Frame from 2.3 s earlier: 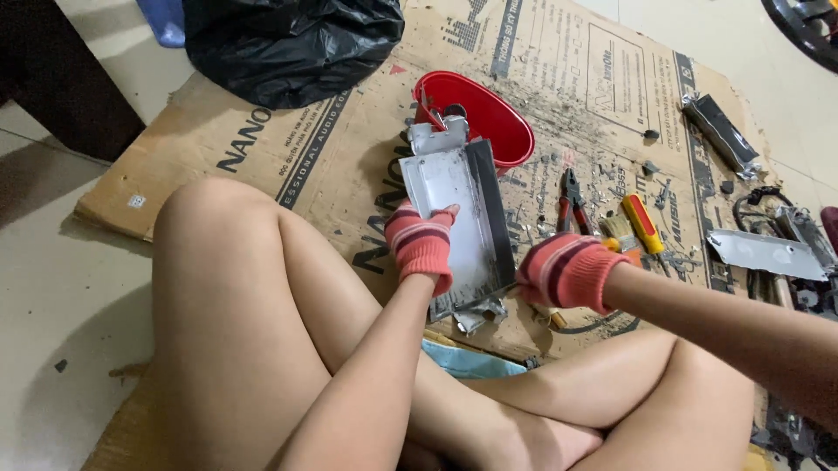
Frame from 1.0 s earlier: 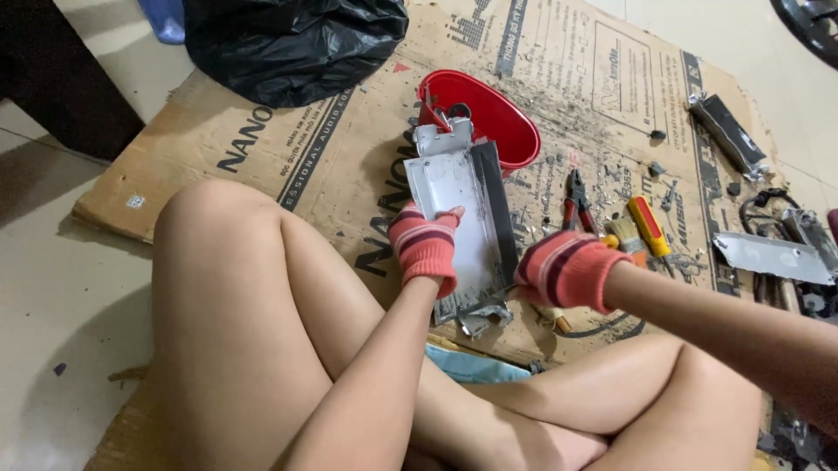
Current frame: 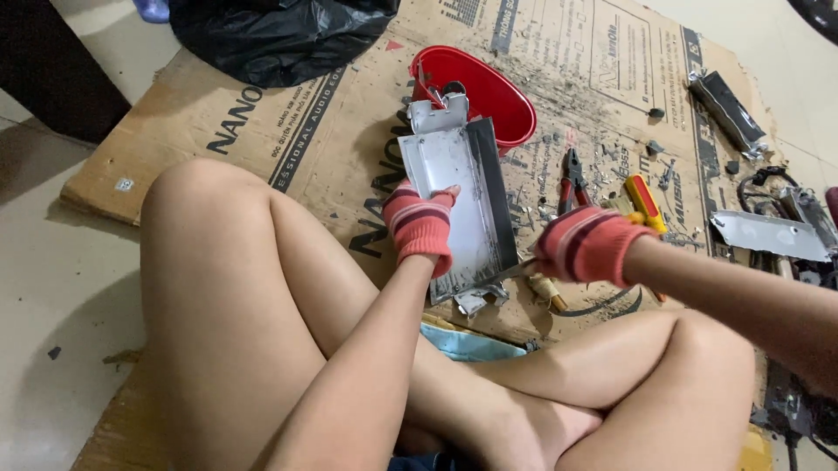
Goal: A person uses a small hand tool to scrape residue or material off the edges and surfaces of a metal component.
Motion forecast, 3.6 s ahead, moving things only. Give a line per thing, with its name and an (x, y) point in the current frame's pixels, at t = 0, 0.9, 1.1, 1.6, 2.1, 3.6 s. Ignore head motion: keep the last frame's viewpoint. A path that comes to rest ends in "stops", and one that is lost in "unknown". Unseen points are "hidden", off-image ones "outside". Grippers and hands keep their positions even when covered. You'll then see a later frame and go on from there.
orange-handled scraping tool: (550, 258) (528, 260) (543, 259) (528, 262) (548, 261) (553, 262)

